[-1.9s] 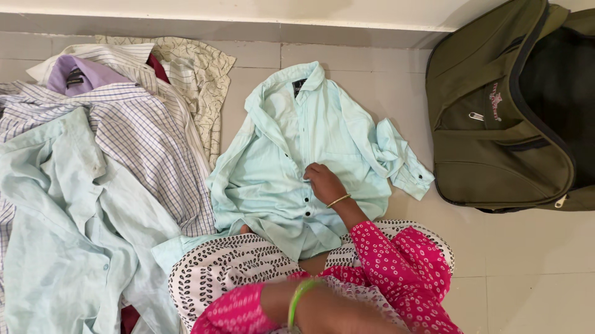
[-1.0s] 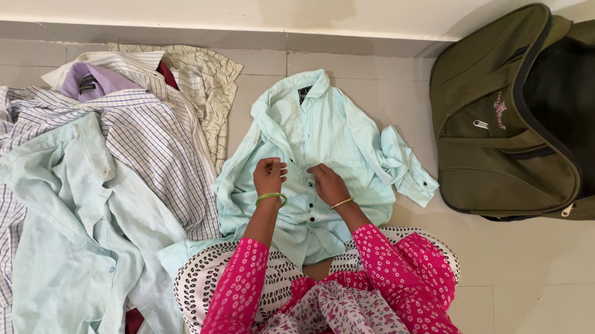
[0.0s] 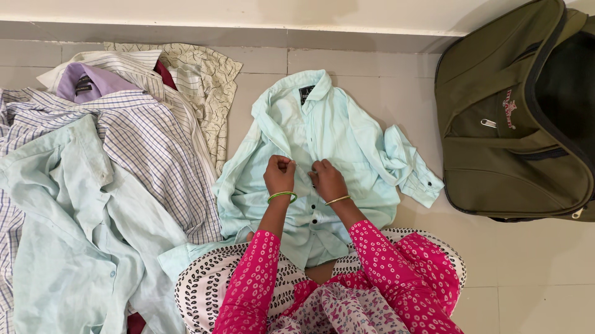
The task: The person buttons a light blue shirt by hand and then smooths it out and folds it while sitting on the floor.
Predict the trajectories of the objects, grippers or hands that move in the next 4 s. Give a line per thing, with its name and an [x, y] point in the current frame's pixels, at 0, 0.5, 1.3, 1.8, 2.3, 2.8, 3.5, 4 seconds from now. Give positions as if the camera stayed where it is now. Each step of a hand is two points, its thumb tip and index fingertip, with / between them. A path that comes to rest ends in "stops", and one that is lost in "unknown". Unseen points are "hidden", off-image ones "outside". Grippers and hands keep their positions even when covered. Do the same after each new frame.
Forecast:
left hand: [293, 161]/[288, 162] [299, 161]/[297, 159] [310, 164]/[309, 163] [310, 163]/[309, 161] [310, 164]/[308, 162] [308, 159]/[305, 161] [311, 160]/[308, 160] [282, 155]/[279, 144]
right hand: [310, 173]/[315, 170] [321, 167]/[325, 164] [318, 164]/[325, 158] [317, 165]/[323, 158] [318, 166]/[323, 159] [312, 166]/[320, 163] [318, 161]/[321, 159] [338, 161]/[335, 146]

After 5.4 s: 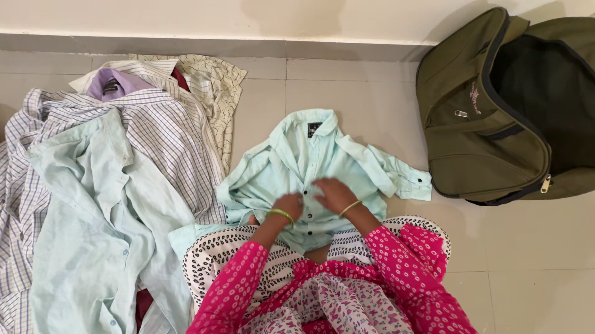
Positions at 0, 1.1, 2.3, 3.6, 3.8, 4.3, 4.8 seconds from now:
left hand: [302, 204]/[302, 199] [294, 167]/[287, 169] [303, 161]/[309, 149] [312, 162]/[311, 156] stops
right hand: [314, 197]/[312, 184] [312, 173]/[312, 172] [323, 166]/[326, 157] [318, 163]/[323, 151] stops

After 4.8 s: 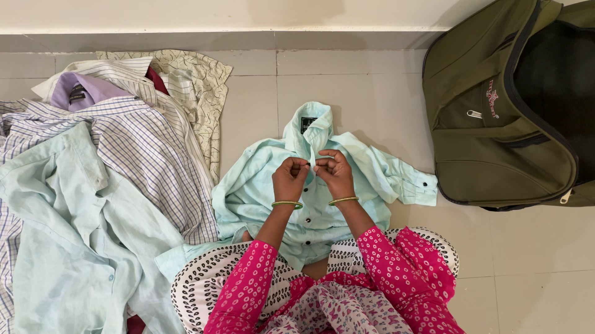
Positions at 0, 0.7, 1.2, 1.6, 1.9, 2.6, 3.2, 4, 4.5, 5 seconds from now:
light blue shirt with dark buttons: [309, 188] [309, 188] [309, 188] [309, 188] [307, 187] [307, 187] [302, 181] [295, 177] [313, 156] [320, 162]
left hand: [307, 166]/[305, 164] [308, 168]/[308, 165] [305, 167]/[300, 160] [306, 165]/[299, 157] [298, 164]/[292, 153] [283, 157]/[281, 146] [282, 174]/[255, 149] [271, 178]/[252, 153] [283, 179]/[259, 159] [285, 192]/[274, 163]
right hand: [315, 168]/[320, 153] [313, 170]/[318, 156] [310, 173]/[314, 161] [315, 167]/[319, 156] [318, 164]/[319, 155] [322, 188]/[324, 158] [329, 194]/[323, 153] [316, 233]/[290, 197] [353, 172]/[341, 152] [334, 201]/[328, 167]

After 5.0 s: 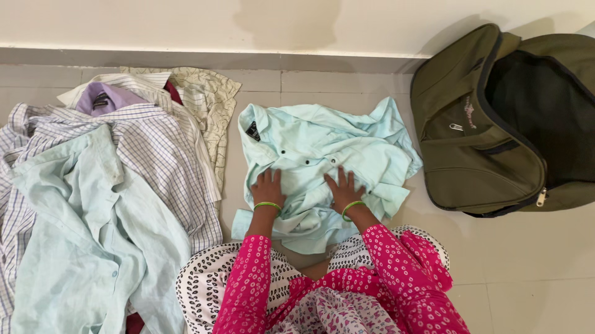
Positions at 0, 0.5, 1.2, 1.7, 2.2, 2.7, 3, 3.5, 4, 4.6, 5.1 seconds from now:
light blue shirt with dark buttons: [318, 170] [316, 166] [312, 170] [307, 169] [306, 167] [306, 167] [305, 167] [305, 170] [317, 159] stops
left hand: [285, 197]/[276, 170] [272, 201]/[247, 165] [269, 201]/[237, 169] [271, 199]/[239, 174] [271, 199]/[241, 175] [272, 197]/[241, 174] [273, 196]/[240, 173] [274, 193]/[242, 176] [279, 193]/[255, 170] [264, 204]/[259, 170] [257, 195]/[252, 174]
right hand: [331, 207]/[325, 175] [359, 180]/[363, 139] [437, 195]/[424, 177] [452, 193]/[443, 178] [459, 159]/[463, 148] [530, 136]/[564, 143] [532, 129]/[565, 131] [349, 230]/[341, 216] [379, 178]/[386, 156] [363, 211]/[360, 169] [375, 178]/[370, 170]

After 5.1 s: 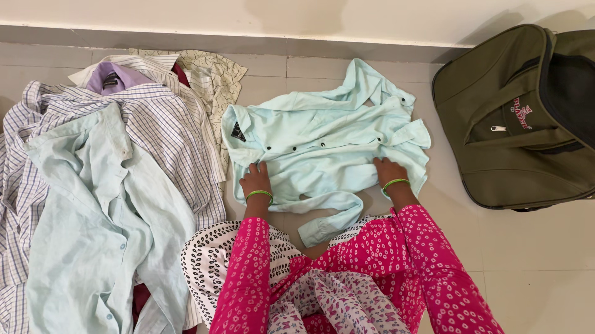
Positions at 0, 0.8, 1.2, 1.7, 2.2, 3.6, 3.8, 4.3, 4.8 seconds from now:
light blue shirt with dark buttons: [325, 149] [336, 176] [347, 139] [335, 129] [335, 130] [336, 131] [333, 121] [330, 112] [330, 114]
left hand: [264, 183]/[260, 162] [245, 215]/[251, 204] [244, 61]/[240, 35] [244, 156]/[235, 147] [274, 157]/[265, 155] [296, 166]/[291, 167] [289, 151]/[285, 152] [268, 131]/[261, 125] [302, 173]/[293, 165]
right hand: [382, 170]/[377, 162] [456, 197]/[441, 188] [494, 85]/[492, 71] [373, 168]/[375, 149] [379, 170]/[382, 145] [405, 186]/[416, 183] [417, 160]/[422, 158] [441, 136]/[448, 131] [423, 135]/[431, 123]

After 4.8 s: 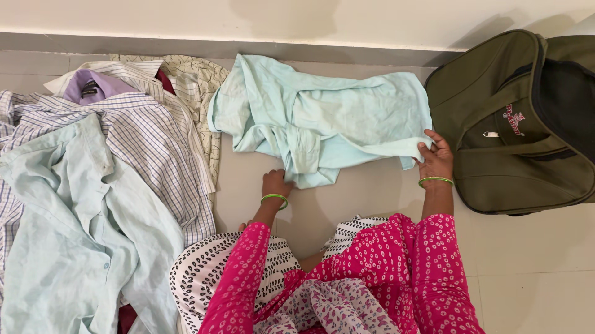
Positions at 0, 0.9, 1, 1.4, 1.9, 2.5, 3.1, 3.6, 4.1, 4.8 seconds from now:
light blue shirt with dark buttons: [322, 121] [324, 134] [323, 139] [325, 144] [322, 149] [325, 151] [319, 153] [318, 158] [319, 159] [319, 154]
left hand: [293, 182]/[284, 173] [239, 202]/[237, 191] [239, 225]/[233, 221] [275, 179]/[269, 172] [281, 191]/[277, 191] [255, 150]/[258, 143] [253, 200]/[246, 165] [290, 171]/[293, 157] [245, 126]/[237, 114] [260, 122]/[248, 108]
right hand: [419, 145]/[427, 132] [426, 176]/[434, 162] [414, 195]/[416, 182] [404, 196]/[405, 186] [396, 207]/[395, 195] [400, 203]/[404, 177] [408, 206]/[408, 169] [357, 179]/[355, 157] [406, 150]/[421, 137] [393, 142]/[405, 123]

